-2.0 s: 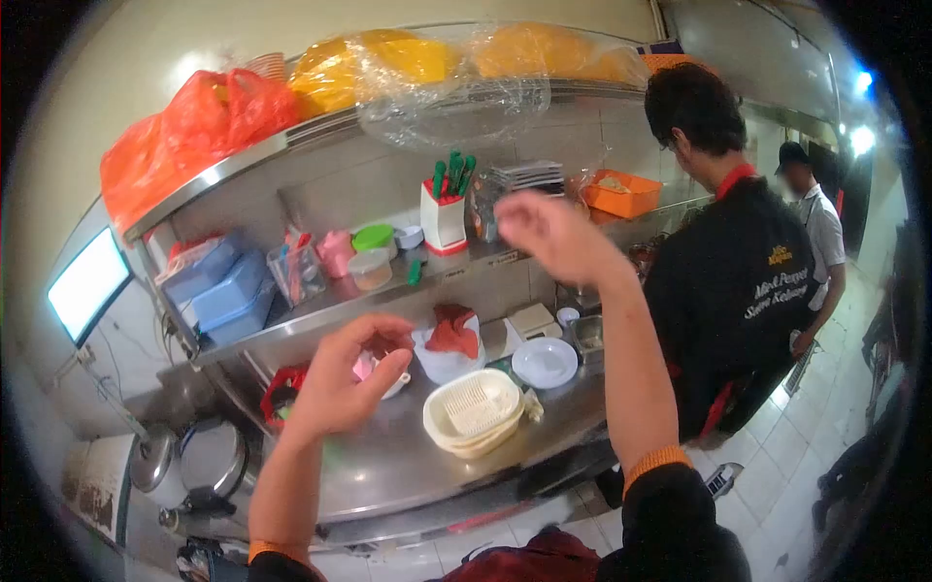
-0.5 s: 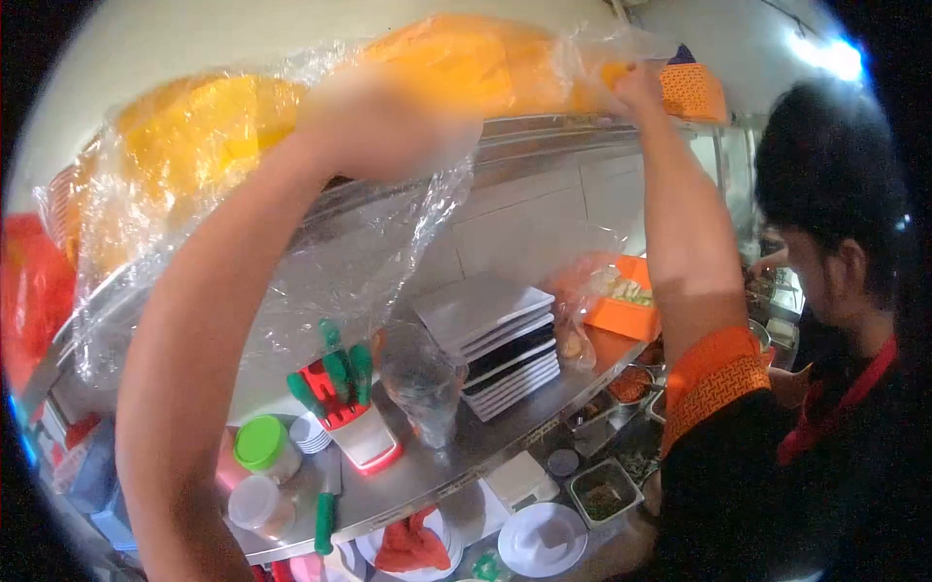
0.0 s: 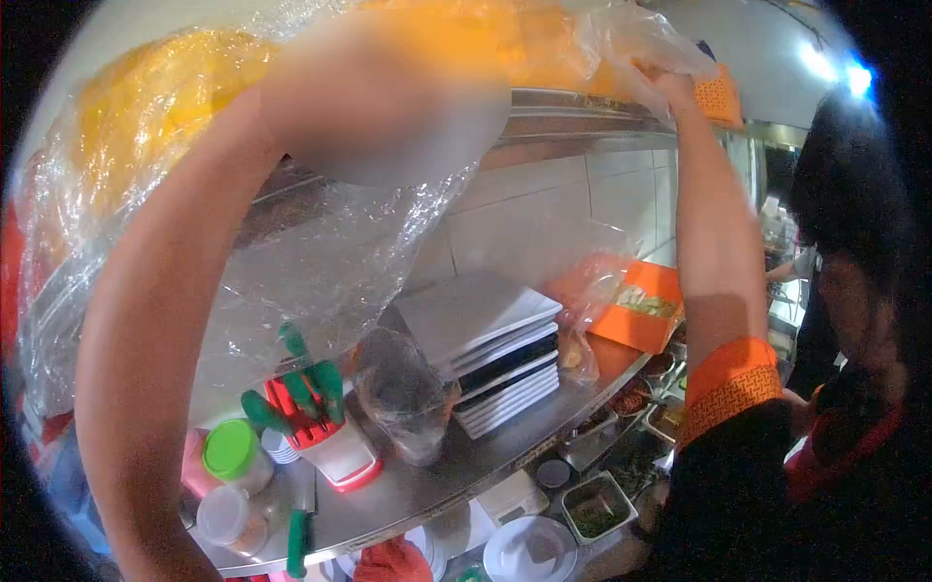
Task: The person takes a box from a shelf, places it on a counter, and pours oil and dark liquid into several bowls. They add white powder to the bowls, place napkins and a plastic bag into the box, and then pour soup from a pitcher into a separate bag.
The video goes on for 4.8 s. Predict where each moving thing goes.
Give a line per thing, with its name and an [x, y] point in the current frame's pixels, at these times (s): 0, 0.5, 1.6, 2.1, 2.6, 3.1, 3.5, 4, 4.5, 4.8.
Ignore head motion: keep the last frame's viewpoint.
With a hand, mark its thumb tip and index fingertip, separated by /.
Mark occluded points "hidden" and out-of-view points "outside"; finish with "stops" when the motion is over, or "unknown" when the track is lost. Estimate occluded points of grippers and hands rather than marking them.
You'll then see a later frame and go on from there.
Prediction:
yellow and white takeout box: hidden hidden hidden hidden hidden hidden [640, 50] [677, 32] [734, 109] [619, 46]
clear plastic bag of yellow boxes: [532, 44] [542, 46] [516, 34] [503, 36] [460, 49] [465, 47] [464, 51] [460, 49] [447, 68] hidden
left hand: [438, 95]/[411, 79] [455, 91]/[428, 78] [630, 103]/[632, 75] [618, 90]/[614, 60] [617, 102]/[607, 81] [604, 81]/[593, 70] [599, 66]/[590, 60] [610, 57]/[603, 44] [645, 90]/[640, 58] [514, 325]/[522, 214]
right hand: [631, 59]/[649, 46] [635, 67]/[650, 56] [622, 65]/[637, 57] [635, 67]/[643, 58] [636, 59]/[652, 60] [635, 59]/[653, 57] [637, 66]/[660, 62] [680, 42]/[710, 26] [771, 129]/[833, 103] [836, 210]/[797, 199]

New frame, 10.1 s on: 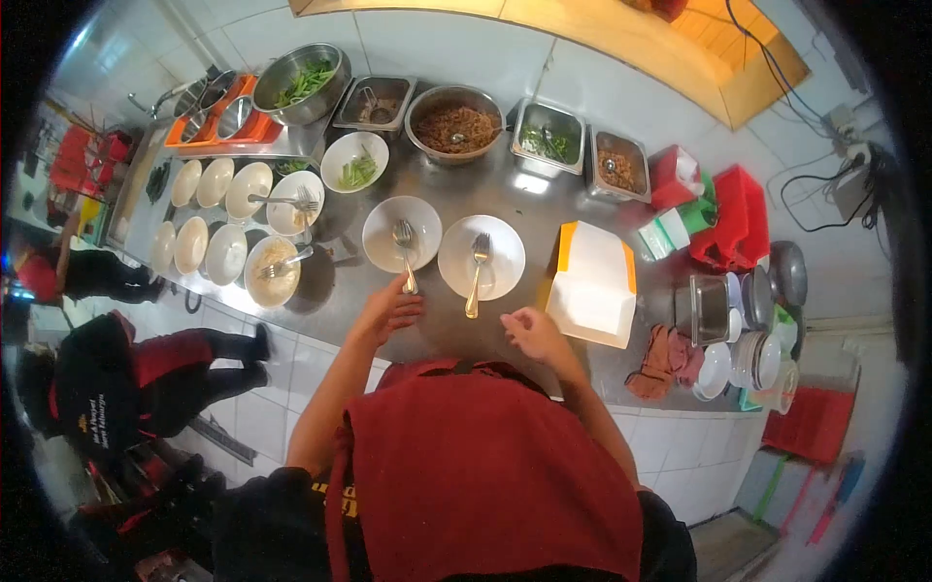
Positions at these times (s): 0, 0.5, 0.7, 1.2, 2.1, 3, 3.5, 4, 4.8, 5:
left hand: [402, 269]/[409, 287] [399, 268]/[406, 281] [399, 270]/[404, 286] [373, 289]/[360, 281] unknown
right hand: [505, 314]/[510, 315] [472, 298]/[466, 307] [474, 302]/[469, 308] [496, 291]/[490, 304] [533, 345]/[529, 334] [312, 417]/[316, 408] [194, 103]/[197, 70] [109, 155]/[110, 149] [21, 263]/[25, 257] unknown

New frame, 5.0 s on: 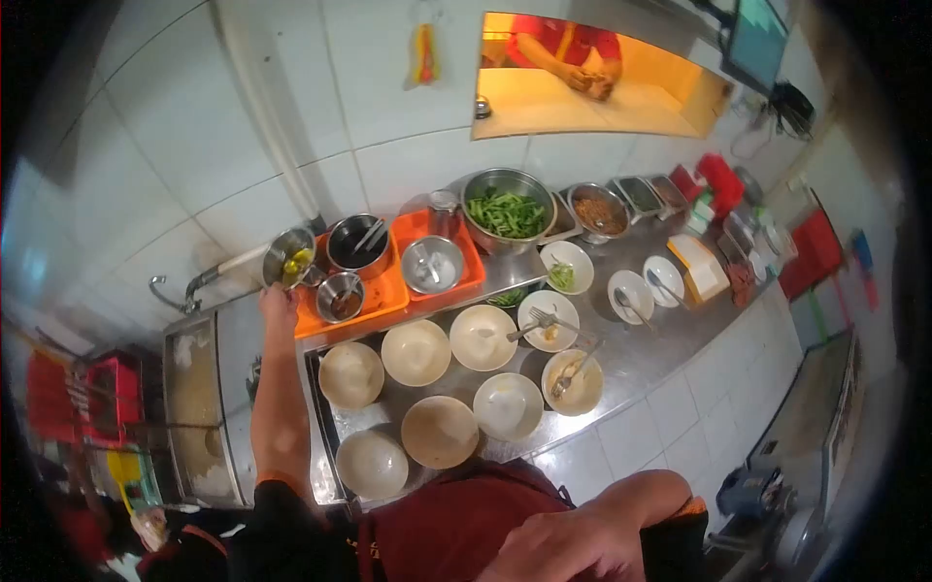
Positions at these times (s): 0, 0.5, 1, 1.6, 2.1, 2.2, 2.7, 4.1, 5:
steel pot of yellow oil: [291, 259] [295, 284] [394, 398] [365, 405] [326, 447] [329, 444] [381, 392] [412, 402] [422, 390]
small metal oil ladle: [293, 274] [293, 274] [409, 381] [412, 361] [356, 352] [355, 350] [410, 379] [432, 395] [512, 341]
left hand: [281, 277]/[277, 275] [276, 310]/[272, 318] [387, 426]/[380, 436] [356, 430]/[351, 440] [321, 469]/[318, 480] [323, 466]/[320, 477] [363, 416]/[357, 428] [390, 419]/[382, 430] [401, 407]/[395, 417]
right hand: outside [398, 379]/[409, 392] [442, 388]/[454, 397] [411, 353]/[420, 361] [361, 367]/[365, 363] [366, 366]/[368, 363] [417, 377]/[428, 378] [461, 368]/[472, 373] [534, 329]/[536, 330]

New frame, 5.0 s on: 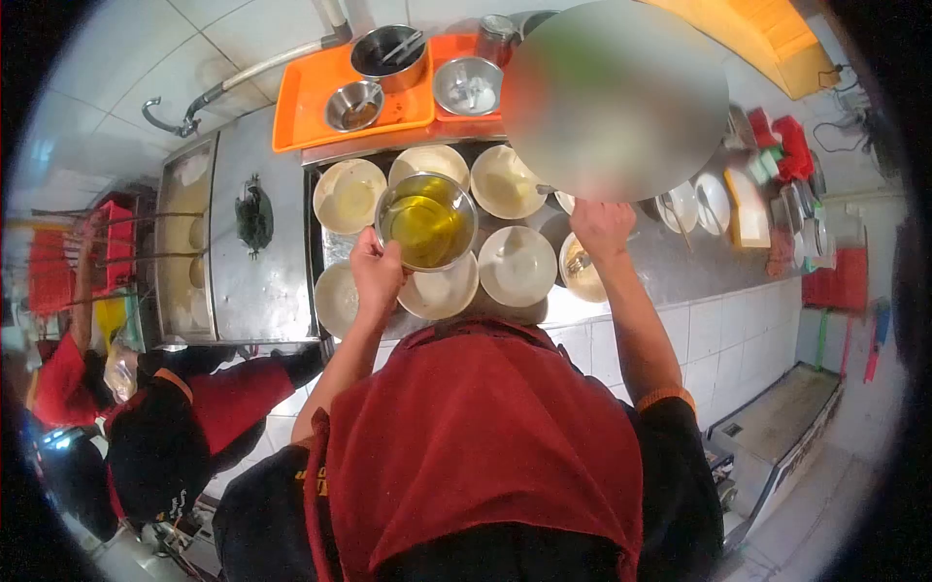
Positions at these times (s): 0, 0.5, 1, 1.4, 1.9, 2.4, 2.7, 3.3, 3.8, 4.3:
steel pot of yellow oil: [425, 221] [320, 141] [294, 67] [310, 74] stops
small metal oil ladle: [545, 189] [351, 164] [351, 164] hidden hidden hidden hidden hidden hidden hidden
small steel bowl of white powder: [467, 86] [467, 86] [467, 86] [467, 86] [473, 96] [515, 165] [523, 176] [523, 177] [448, 178] [477, 183]
small metal seasoning spoon: [469, 90] [469, 90] [469, 90] [469, 90] [490, 140] [510, 190] [525, 187] [517, 204] [535, 185] [486, 206]
left hand: [396, 237]/[386, 246] [279, 159]/[266, 169] [271, 84]/[263, 89] [330, 82]/[316, 84] [456, 99]/[458, 106] [491, 177]/[487, 175] [499, 187]/[495, 185] [498, 190]/[490, 191] [429, 193]/[429, 198] [455, 200]/[451, 200]
right hand: [576, 183]/[577, 184] [429, 173]/[455, 171] [541, 195]/[551, 194] [575, 213]/[581, 214] [505, 103]/[487, 84] [538, 186]/[538, 188] [559, 182]/[556, 183] [538, 202]/[533, 198] [571, 161]/[566, 152] [501, 202]/[495, 194]

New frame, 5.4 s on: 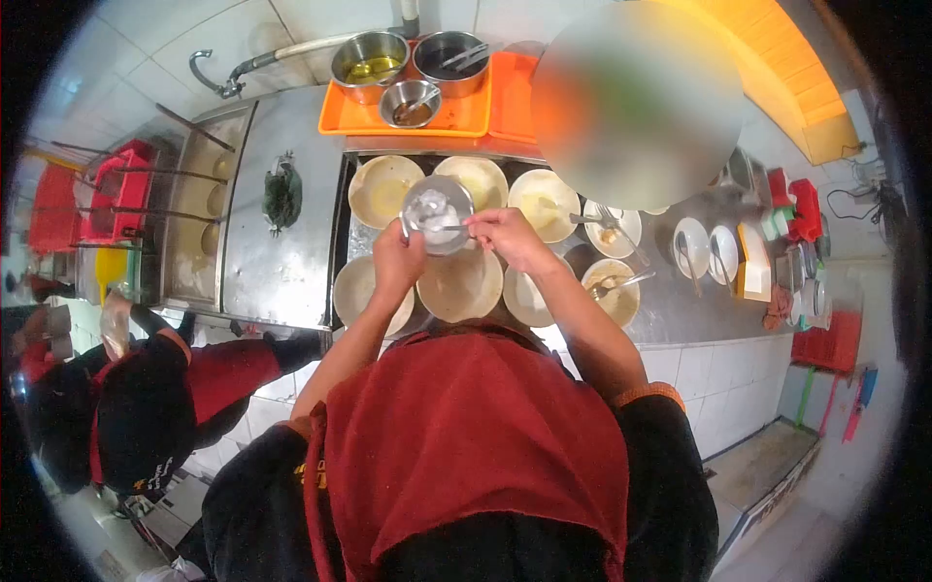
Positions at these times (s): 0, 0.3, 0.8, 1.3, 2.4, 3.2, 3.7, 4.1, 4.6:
small steel bowl of white powder: [437, 214] [362, 243] [401, 229] [413, 234] [494, 229] [424, 244] [449, 226] [547, 106] [543, 110]
small metal seasoning spoon: [453, 227] [424, 162] [432, 222] [435, 225] [536, 214] [457, 221] [468, 218] [538, 112] [538, 112]
left hand: [417, 228]/[415, 231] [351, 253]/[351, 261] [379, 239]/[380, 246] [391, 245]/[391, 250] [473, 231]/[472, 236] [403, 252]/[408, 253] [420, 232]/[428, 229] [526, 104]/[528, 112] [570, 60]/[563, 30]
right hand: [470, 225]/[464, 222] [439, 163]/[436, 159] [441, 216]/[432, 214] [443, 229]/[439, 228] [570, 220]/[562, 216] [469, 212]/[462, 213] [481, 214]/[477, 197] [653, 245]/[670, 225] [576, 234]/[584, 204]

